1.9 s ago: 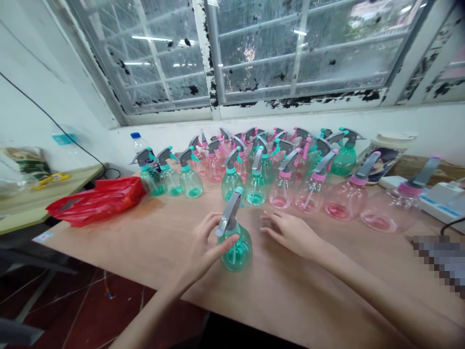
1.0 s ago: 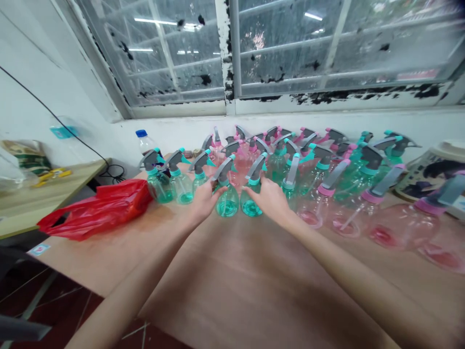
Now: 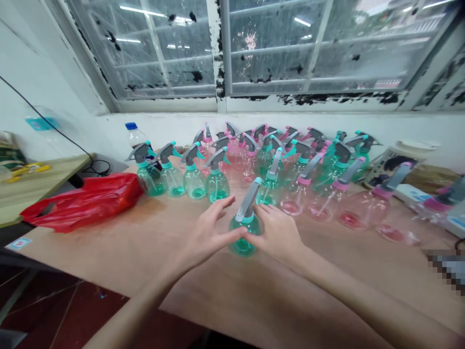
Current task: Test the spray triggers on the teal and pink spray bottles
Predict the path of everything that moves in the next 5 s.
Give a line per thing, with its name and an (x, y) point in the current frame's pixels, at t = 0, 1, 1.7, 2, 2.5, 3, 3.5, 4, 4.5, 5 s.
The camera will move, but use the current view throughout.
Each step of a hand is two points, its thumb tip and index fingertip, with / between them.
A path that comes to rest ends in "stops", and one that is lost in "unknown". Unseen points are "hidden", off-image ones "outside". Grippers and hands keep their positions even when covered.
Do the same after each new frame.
teal spray bottle with grey head: (245, 226) (309, 260) (308, 255) stops
left hand: (244, 228)/(237, 197) (286, 231)/(292, 208) (287, 229)/(288, 222) (286, 231)/(291, 212) (290, 229)/(292, 211) (289, 229)/(289, 209) (288, 227)/(289, 224) (288, 228)/(288, 207) stops
right hand: (238, 226)/(247, 216) (297, 249)/(288, 233) stops

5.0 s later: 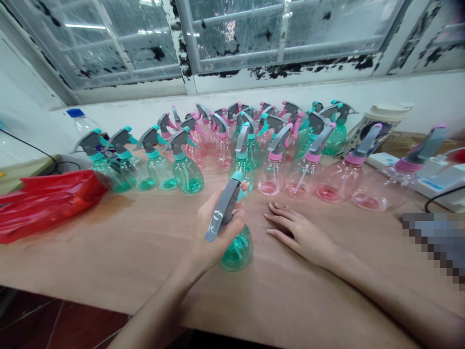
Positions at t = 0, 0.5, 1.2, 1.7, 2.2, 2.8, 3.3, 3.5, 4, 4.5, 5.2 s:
left hand: (244, 210)/(248, 185) (240, 219)/(248, 207) (243, 218)/(249, 185) (244, 217)/(251, 189) (237, 217)/(243, 209) (243, 215)/(251, 188) (243, 215)/(250, 189) (242, 215)/(250, 191) (242, 212)/(247, 201) (255, 218)/(249, 189) (229, 231)/(225, 212)

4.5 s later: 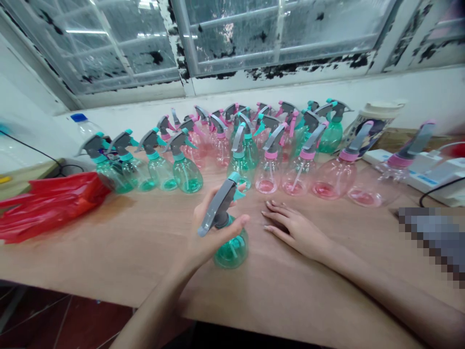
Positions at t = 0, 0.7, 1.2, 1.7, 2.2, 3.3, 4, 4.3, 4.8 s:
teal spray bottle with grey head: (229, 234) (226, 234) (210, 183) (210, 172) (210, 168) (214, 166) stops
pale teal spray bottle with grey head: (238, 160) (238, 160) (238, 160) (232, 165) (231, 174) (240, 264) (255, 221) stops
left hand: (249, 214)/(244, 187) (226, 227)/(222, 209) (212, 176)/(206, 173) (213, 164)/(208, 162) (213, 164)/(208, 157) (252, 220)/(260, 196) (258, 201)/(263, 191) (255, 201)/(257, 198) (257, 201)/(260, 192)
right hand: (268, 228)/(261, 214) (266, 227)/(260, 215) (245, 182)/(246, 171) (230, 166)/(243, 157) (229, 182)/(242, 167) (269, 235)/(266, 215) (281, 227)/(275, 212) (281, 228)/(277, 211) (284, 225)/(278, 214)

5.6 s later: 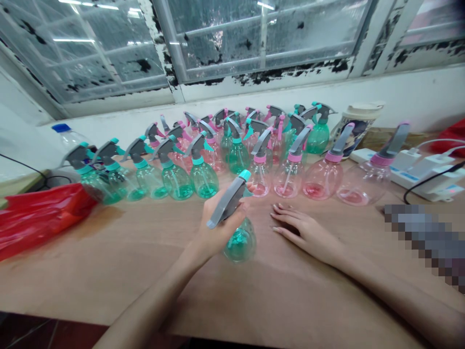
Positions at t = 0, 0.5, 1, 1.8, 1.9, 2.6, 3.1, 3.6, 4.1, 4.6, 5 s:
left hand: (246, 205)/(252, 193) (246, 209)/(253, 196) (244, 209)/(251, 190) (244, 210)/(253, 186) (244, 211)/(254, 187) (244, 207)/(251, 189) (245, 205)/(250, 186) (245, 205)/(249, 189) (246, 205)/(244, 205) (246, 205)/(251, 189) (246, 206)/(250, 188)

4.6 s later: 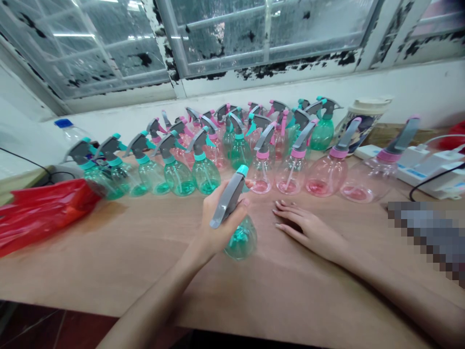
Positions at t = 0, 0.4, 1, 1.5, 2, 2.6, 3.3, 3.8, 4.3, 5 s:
pale teal spray bottle with grey head: (238, 225) (239, 224) (238, 224) (238, 226) (237, 228) (232, 190) (227, 169) (229, 163) stops
pink spray bottle with grey head: (262, 169) (262, 169) (262, 169) (262, 169) (262, 169) (262, 169) (262, 169) (258, 166) (258, 179) (237, 235)
left hand: (248, 201)/(253, 185) (249, 201)/(253, 184) (248, 199)/(251, 188) (249, 199)/(248, 192) (261, 212)/(251, 185) (198, 232)/(189, 199) (198, 256)/(195, 218) (207, 240)/(206, 206) (218, 231)/(222, 213) (243, 220)/(247, 199)

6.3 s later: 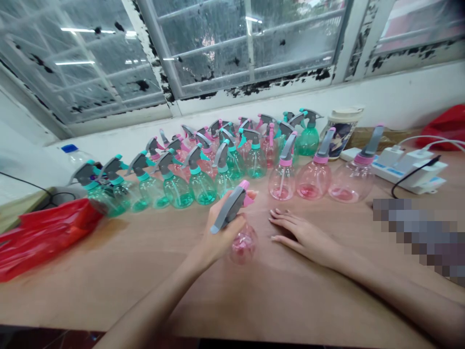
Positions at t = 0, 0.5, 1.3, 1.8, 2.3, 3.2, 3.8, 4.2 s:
pink spray bottle with grey head: (240, 232) (246, 217) stops
left hand: (242, 216)/(251, 201) (251, 201)/(261, 183) (252, 200)/(259, 183) (252, 200)/(256, 198) (251, 199)/(258, 185) (254, 198)/(259, 187) (251, 200)/(256, 188) (252, 200)/(253, 191)

